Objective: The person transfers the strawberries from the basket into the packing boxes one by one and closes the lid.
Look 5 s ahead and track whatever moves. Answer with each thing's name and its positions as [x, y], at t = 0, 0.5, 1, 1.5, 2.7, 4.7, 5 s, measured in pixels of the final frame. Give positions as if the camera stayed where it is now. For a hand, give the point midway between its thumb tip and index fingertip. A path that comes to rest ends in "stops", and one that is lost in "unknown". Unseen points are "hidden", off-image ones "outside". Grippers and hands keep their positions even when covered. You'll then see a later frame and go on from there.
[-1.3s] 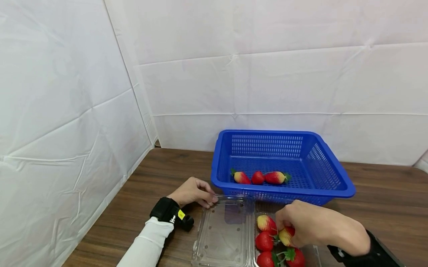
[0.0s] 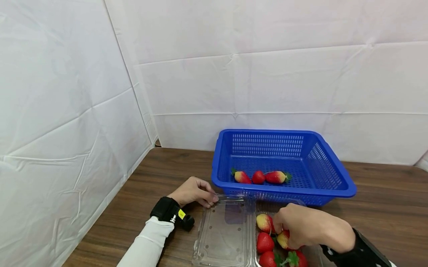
right hand: [286, 237] [286, 236] [284, 232] [283, 222] [279, 180] stops

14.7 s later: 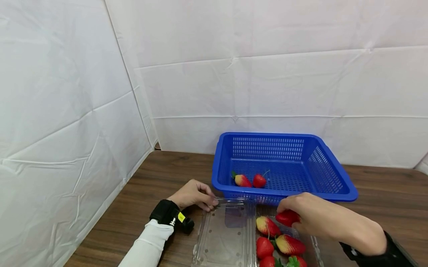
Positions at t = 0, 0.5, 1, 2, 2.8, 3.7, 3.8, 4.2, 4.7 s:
long red strawberry with pale top: [288, 218] [286, 220] [286, 223] [284, 226] stops
right hand: [283, 220] [282, 222] [282, 225] [282, 227] [283, 227] [284, 224] [284, 224] [283, 220] [274, 213]

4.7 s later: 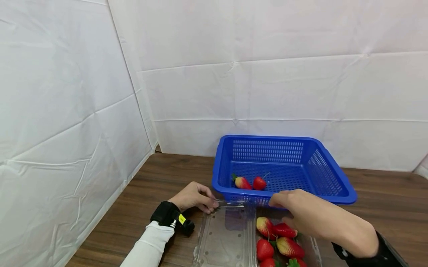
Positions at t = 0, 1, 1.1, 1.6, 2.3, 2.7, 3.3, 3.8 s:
right hand: [274, 215] [268, 200] [268, 199] [268, 189] [266, 183] [264, 184] [262, 183] unknown

